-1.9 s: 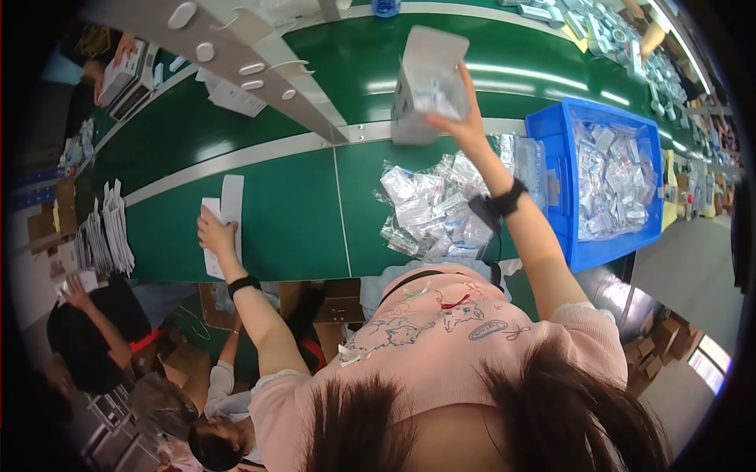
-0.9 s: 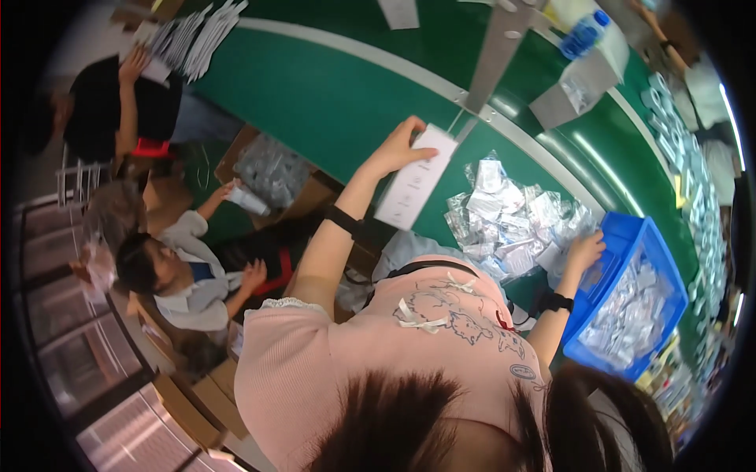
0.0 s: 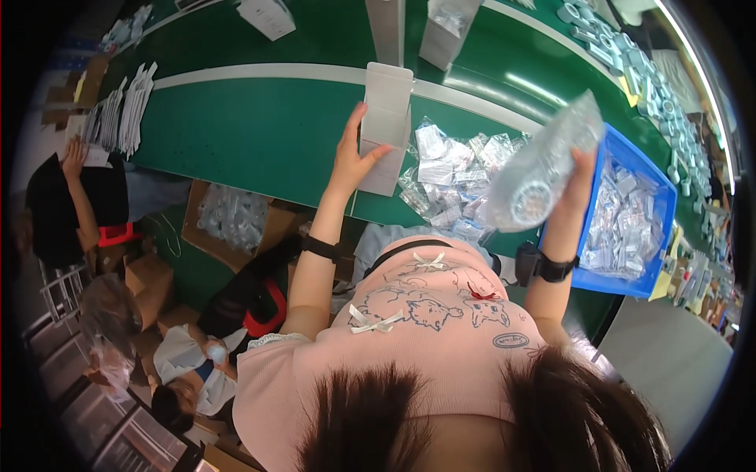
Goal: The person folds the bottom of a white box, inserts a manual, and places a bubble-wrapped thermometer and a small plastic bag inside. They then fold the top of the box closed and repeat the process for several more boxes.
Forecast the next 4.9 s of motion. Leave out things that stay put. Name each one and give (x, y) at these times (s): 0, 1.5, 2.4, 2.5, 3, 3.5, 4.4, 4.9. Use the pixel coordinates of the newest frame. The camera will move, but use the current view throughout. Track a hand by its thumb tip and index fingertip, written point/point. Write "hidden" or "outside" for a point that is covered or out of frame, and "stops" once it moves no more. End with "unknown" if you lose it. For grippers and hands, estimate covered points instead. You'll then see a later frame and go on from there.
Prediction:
white carton: (385, 132) (410, 130) (438, 94) (460, 74) (475, 12) outside stops
white carton: hidden (355, 73) (345, 74) (341, 84) (345, 119) (424, 140) (411, 125) (405, 123)
bubble-wrapped thermometer: (543, 165) (407, 140) hidden hidden hidden hidden hidden hidden
small plastic accessory bag: hidden (506, 124) (423, 125) (449, 103) (471, 19) hidden hidden hidden
left hand: (393, 150)/(365, 108) (398, 142)/(388, 132) (364, 95)/(342, 84) (349, 91)/(318, 79) (350, 142)/(320, 110) (383, 187)/(385, 123) (408, 148)/(392, 94) (409, 145)/(384, 97)
right hand: (574, 146)/(576, 119) (519, 131)/(540, 124) (426, 150)/(452, 102) (442, 128)/(472, 89) (464, 40)/(502, 21) (442, 166)/(452, 115) (455, 217)/(451, 182) (455, 212)/(451, 181)

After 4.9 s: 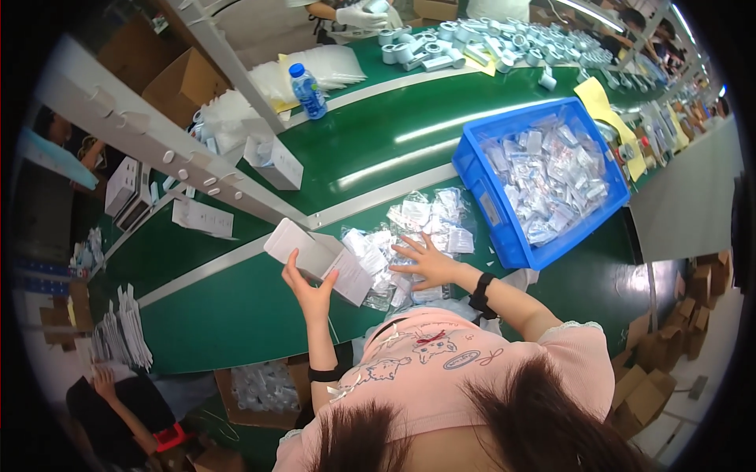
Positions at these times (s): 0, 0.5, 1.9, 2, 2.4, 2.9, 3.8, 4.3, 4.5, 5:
white carton: (319, 261) (316, 275) (324, 261) (327, 261) (316, 267) (321, 276) (319, 257) (327, 239) (324, 251) (325, 266)
bubble-wrapped thermometer: hidden hidden hidden hidden hidden hidden (397, 122) (390, 141) (371, 148) (316, 227)
left hand: (335, 272)/(295, 251) (335, 284)/(300, 260) (344, 285)/(318, 264) (342, 287)/(319, 271) (314, 276)/(295, 266) (320, 280)/(308, 278) (341, 291)/(292, 263) (349, 273)/(307, 244) (347, 270)/(305, 249) (351, 266)/(304, 258)
right hand: (414, 289)/(392, 270) (410, 292)/(387, 286) (344, 267)/(332, 231) (341, 264)/(334, 239) (336, 265)/(347, 261) (341, 265)/(353, 264) (390, 132)/(390, 128) (384, 136)/(390, 109) (365, 129)/(370, 115) (330, 232)/(330, 213)

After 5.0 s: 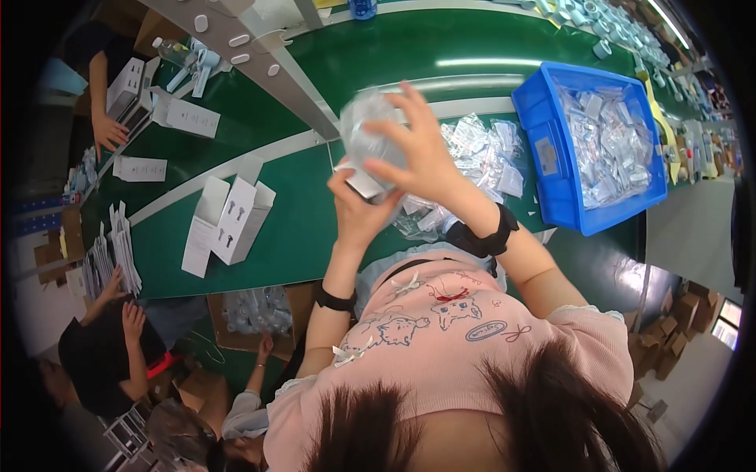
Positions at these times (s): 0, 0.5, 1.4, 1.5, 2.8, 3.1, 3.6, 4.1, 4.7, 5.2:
white carton: (369, 179) (364, 170) (360, 162) (360, 161) (367, 26) (201, 97) stops
white carton: (242, 217) (242, 217) (242, 217) (242, 217) (309, 228) (320, 225) (354, 201) (356, 176) (360, 134) (381, 140)
bubble-wrapped thermometer: (372, 127) (367, 179) hidden hidden hidden hidden hidden hidden hidden hidden
small plastic accessory bag: hidden (471, 138) (353, 185) (353, 183) (367, 23) hidden hidden hidden hidden hidden
left hand: (395, 184)/(341, 167) (380, 202)/(334, 178) (348, 188)/(339, 184) (349, 188)/(340, 184) (339, 226)/(312, 185) (343, 233)/(321, 188) (219, 79)/(221, 56) (389, 170)/(396, 148) (382, 158)/(336, 117) (396, 168)/(362, 136)
right hand: (388, 137)/(393, 113) (472, 138)/(478, 127) (365, 221)/(354, 205) (364, 222)/(353, 205) (364, 47)/(400, 3) (448, 13)/outside unknown

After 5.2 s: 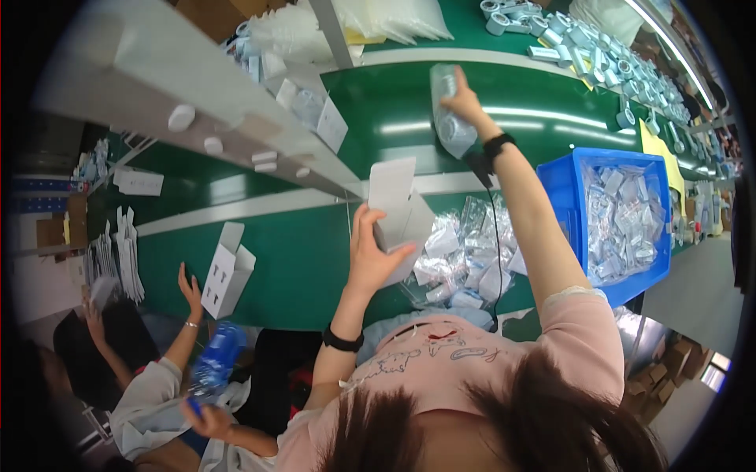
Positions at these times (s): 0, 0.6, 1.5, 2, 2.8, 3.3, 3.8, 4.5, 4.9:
white carton: (399, 216) (376, 241) (336, 286) (331, 273) (354, 260) (390, 95) (367, 108) stops
white carton: (228, 274) (228, 274) (228, 274) (228, 274) (228, 274) (305, 270) (389, 243) (364, 240) (342, 219)
bubble-wrapped thermometer: (451, 110) (386, 386) (315, 425) hidden hidden hidden hidden hidden hidden
bubble-wrapped thermometer: hidden hidden hidden hidden hidden (459, 93) (451, 96) (385, 205) (351, 228)
small plastic accessory bag: hidden hidden (420, 238) (339, 267) (380, 230) (404, 89) (395, 94) hidden hidden
left hand: (411, 247)/(381, 214) (412, 244)/(360, 235) (344, 266)/(332, 265) (331, 261)/(321, 263) (306, 259)/(263, 234) (326, 281)/(300, 239) (389, 283)/(379, 224) (388, 253)/(326, 234) (371, 249)/(311, 237)
right hand: (440, 105)/(451, 77) (386, 228)/(382, 196) (426, 235)/(424, 224) (363, 285)/(352, 273) (381, 266)/(398, 194) (398, 111)/(431, 64) (448, 91)/(459, 61) (383, 224)/(426, 174) (401, 218)/(411, 176)

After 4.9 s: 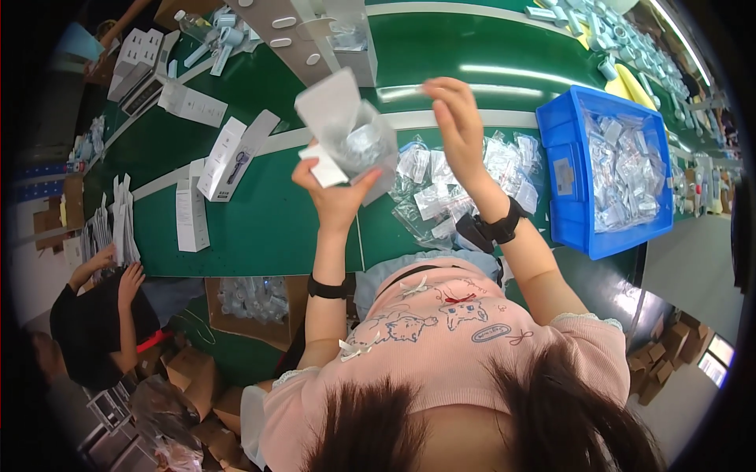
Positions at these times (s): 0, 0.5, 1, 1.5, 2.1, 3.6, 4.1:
white carton: (351, 138) (348, 158) (344, 155) (348, 151) (352, 161) (282, 55) (282, 55)
white carton: (234, 157) (234, 157) (234, 157) (234, 157) (236, 151) (352, 181) (379, 160)
bubble-wrapped thermometer: (361, 144) (360, 167) hidden hidden hidden hidden hidden
bubble-wrapped thermometer: hidden hidden hidden hidden hidden (480, 62) (391, 90)
small plastic accessory bag: hidden (417, 153) (354, 176) (351, 171) (358, 167) hidden hidden
left hand: (381, 167)/(319, 153) (359, 186)/(342, 172) (336, 167)/(326, 167) (338, 163)/(329, 160) (257, 146)/(223, 142) (359, 203)/(337, 156) (414, 167)/(357, 147)
right hand: (414, 128)/(425, 86) (433, 155)/(428, 143) (366, 181)/(363, 168) (374, 187)/(359, 173) (376, 194)/(375, 132) (482, 57)/(470, 42) (424, 109)/(466, 65)

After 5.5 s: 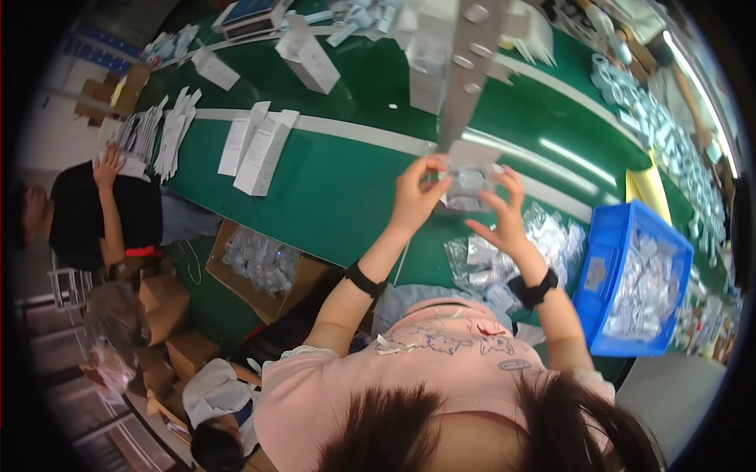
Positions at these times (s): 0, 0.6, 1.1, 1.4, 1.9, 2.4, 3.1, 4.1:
white carton: (470, 178) (527, 123) (523, 88) (523, 88) (523, 88) (523, 88) (523, 88) hidden
white carton: (265, 153) (276, 163) (350, 197) (378, 199) (486, 235) (382, 230) (373, 195) (441, 190)
white carton: (240, 140) (254, 139) (327, 169) (327, 187) stops
bubble-wrapped thermometer: hidden hidden hidden hidden (545, 117) (545, 117) (545, 117) (495, 172)
left hand: (449, 185)/(443, 170) (261, 155)/(237, 140) (381, 207)/(369, 171) (392, 220)/(391, 187) (495, 290)/(472, 256) (401, 272)/(337, 214) (371, 231)/(350, 171) (444, 218)/(422, 187)
right hand: (470, 219)/(481, 190) (554, 142)/(573, 132) (533, 122)/(571, 111) (484, 226)/(493, 198) (501, 287)/(491, 239) (457, 222)/(451, 177) (496, 162)/(493, 158) (501, 176)/(550, 176)

